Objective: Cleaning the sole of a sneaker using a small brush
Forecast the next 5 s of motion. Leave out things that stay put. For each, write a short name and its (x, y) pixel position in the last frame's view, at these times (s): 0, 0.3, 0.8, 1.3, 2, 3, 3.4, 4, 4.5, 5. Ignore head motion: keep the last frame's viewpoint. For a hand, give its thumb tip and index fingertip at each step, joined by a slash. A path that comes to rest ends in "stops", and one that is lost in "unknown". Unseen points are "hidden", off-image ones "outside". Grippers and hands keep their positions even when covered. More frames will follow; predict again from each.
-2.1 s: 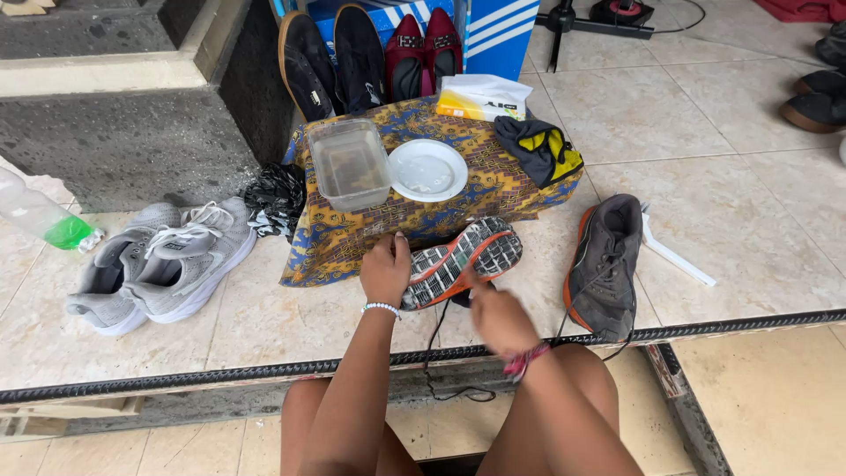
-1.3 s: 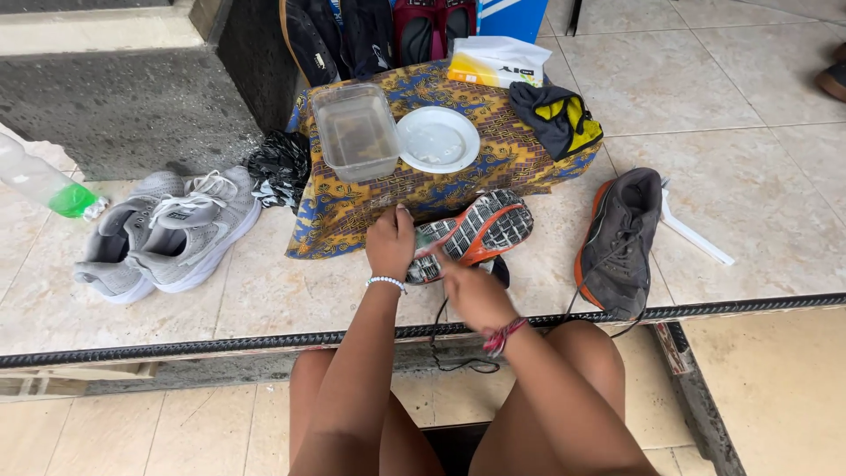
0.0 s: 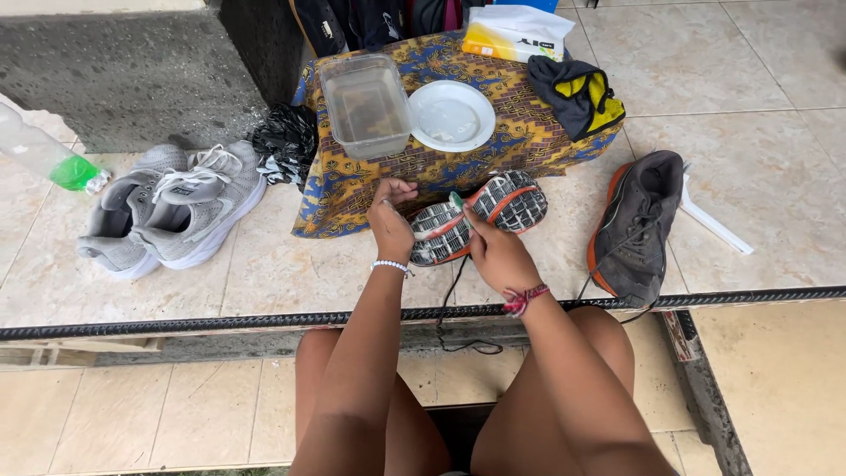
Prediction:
small green brush: (464, 209) (425, 238) (425, 238) (421, 237) (460, 230) (517, 217) (510, 219) (507, 218) (507, 218) (485, 231)
left hand: (376, 194)/(410, 191) (383, 194)/(410, 192) (381, 194)/(413, 190) (392, 193)/(419, 193) (389, 185)/(417, 195) (407, 184)/(415, 201) stops
right hand: (477, 239)/(463, 212) (446, 265)/(425, 239) (438, 264)/(420, 236) (437, 264)/(421, 235) (475, 271)/(461, 232) (510, 259)/(519, 218) (506, 262)/(512, 219) (500, 259)/(511, 219) (499, 261)/(509, 218) (478, 279)/(482, 233)

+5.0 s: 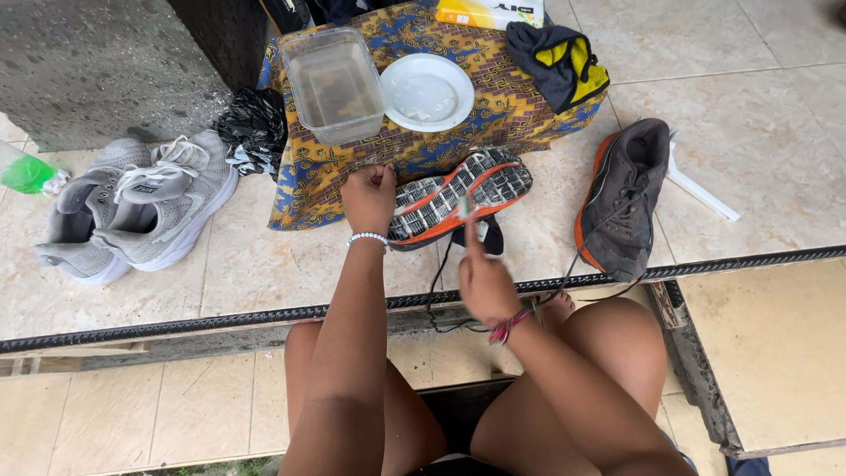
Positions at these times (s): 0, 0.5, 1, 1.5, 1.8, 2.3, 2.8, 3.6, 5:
small green brush: (467, 214) (436, 248) (490, 196) (496, 187) (485, 205) (483, 177) (496, 172) (456, 209) (415, 239)
left hand: (385, 169)/(395, 181) (388, 169)/(395, 176) (386, 171)/(393, 178) (387, 174)/(395, 191) stops
right hand: (462, 264)/(463, 216) (442, 291)/(434, 246) (492, 234)/(491, 191) (494, 222)/(487, 180) (488, 221)/(472, 198) (492, 203)/(476, 174) (503, 199)/(493, 170) (482, 225)/(465, 198) (434, 269)/(413, 249)

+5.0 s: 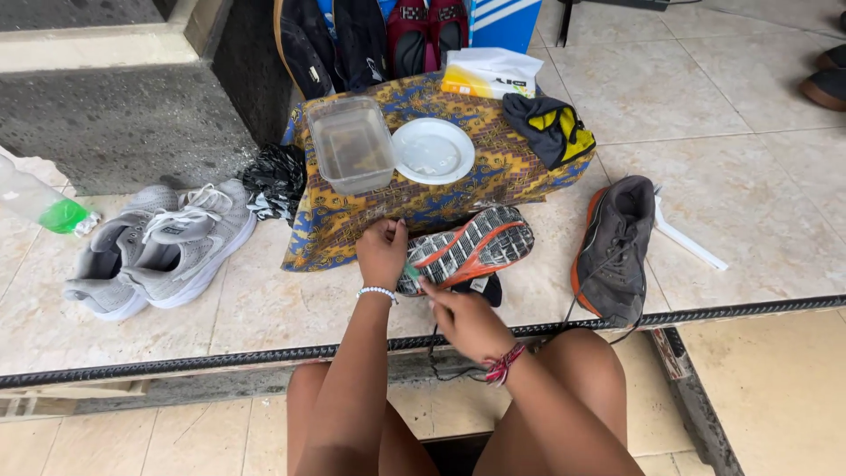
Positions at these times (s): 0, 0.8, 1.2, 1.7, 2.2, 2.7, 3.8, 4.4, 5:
small green brush: (420, 280) (487, 230) (473, 239) (466, 241) (447, 262) (439, 271) (426, 280) (459, 247) (477, 233)
right hand: (438, 308)/(419, 290) (492, 259)/(480, 239) (480, 267)/(463, 241) (468, 269)/(462, 264) (456, 286)/(436, 260) (450, 300)/(431, 278) (447, 304)/(424, 286) (470, 278)/(455, 246) (483, 260)/(474, 241)

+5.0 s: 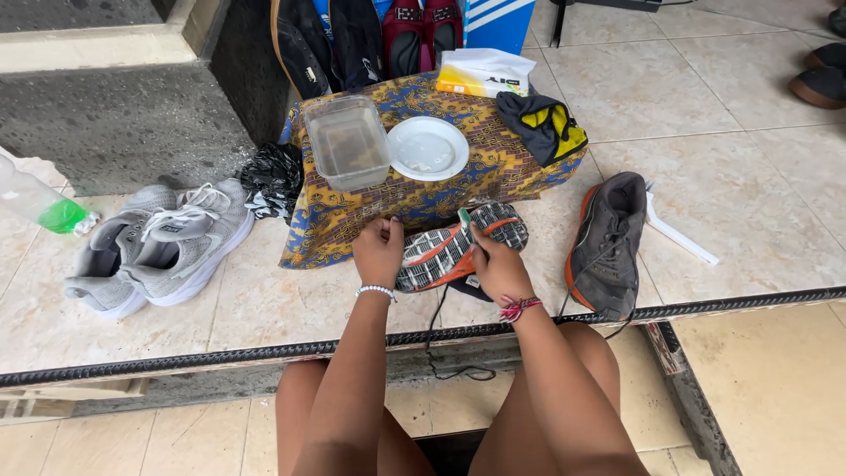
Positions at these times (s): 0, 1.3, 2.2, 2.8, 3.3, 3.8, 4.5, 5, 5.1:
small green brush: (471, 226) (419, 265) (407, 283) (431, 246) (444, 241) (437, 241) (466, 232) (481, 230) (458, 255)
left hand: (390, 222)/(399, 241) (374, 252)/(401, 241) (373, 255)/(398, 244) (370, 257)/(400, 243) (370, 257)/(400, 243) (381, 256)/(400, 246) stops
right hand: (477, 253)/(468, 235) (438, 291)/(416, 265) (425, 307)/(404, 287) (444, 271)/(430, 246) (453, 270)/(442, 243) (452, 273)/(435, 243) (474, 261)/(462, 232) (488, 261)/(474, 233) (469, 288)/(452, 270)

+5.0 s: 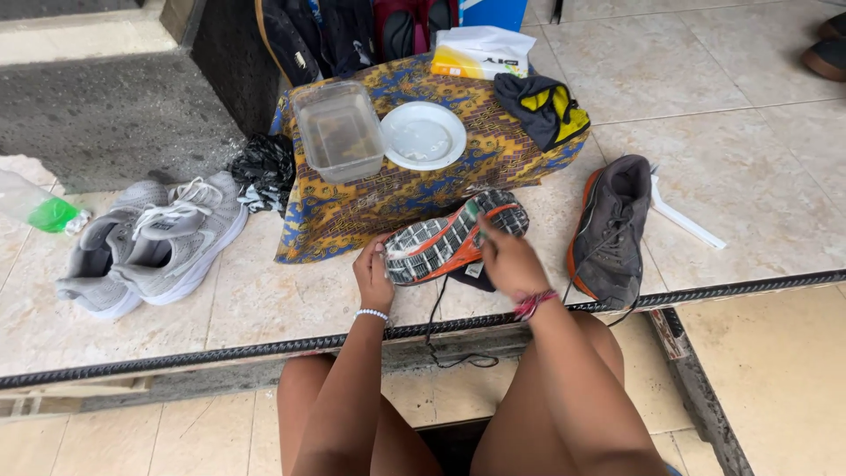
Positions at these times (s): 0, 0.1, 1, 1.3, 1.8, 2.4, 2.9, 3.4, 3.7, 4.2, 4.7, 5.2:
small green brush: (480, 219) (456, 246) (467, 220) (408, 281) (413, 274) (410, 284) (413, 271) (438, 247) (436, 232) (461, 225) (465, 219) (446, 232)
right hand: (488, 251)/(473, 223) (468, 280)/(450, 261) (473, 249)/(461, 219) (424, 302)/(402, 275) (427, 299)/(408, 267) (430, 300)/(411, 278) (431, 298)/(409, 268) (444, 276)/(433, 264) (449, 261)/(435, 233) (468, 251)/(458, 228) (471, 249)/(463, 227) (453, 266)/(444, 258)

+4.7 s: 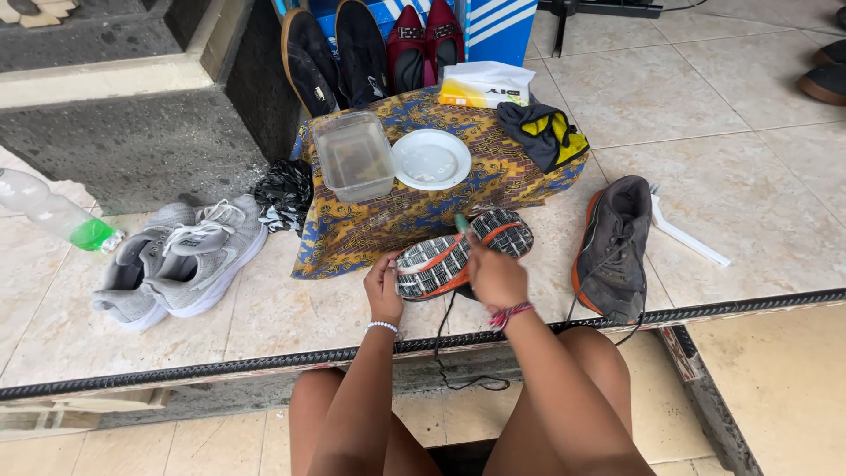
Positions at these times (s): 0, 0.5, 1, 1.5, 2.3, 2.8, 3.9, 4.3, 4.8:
small green brush: (467, 231) (448, 244) (414, 272) (416, 279) (499, 232) (456, 259) (421, 272) (495, 230) (496, 231)
right hand: (472, 260)/(465, 239) (455, 274)/(447, 268) (431, 302)/(411, 274) (431, 307)/(415, 269) (497, 261)/(488, 226) (464, 287)/(447, 244) (438, 295)/(417, 268) (496, 263)/(487, 231) (499, 254)/(492, 233)

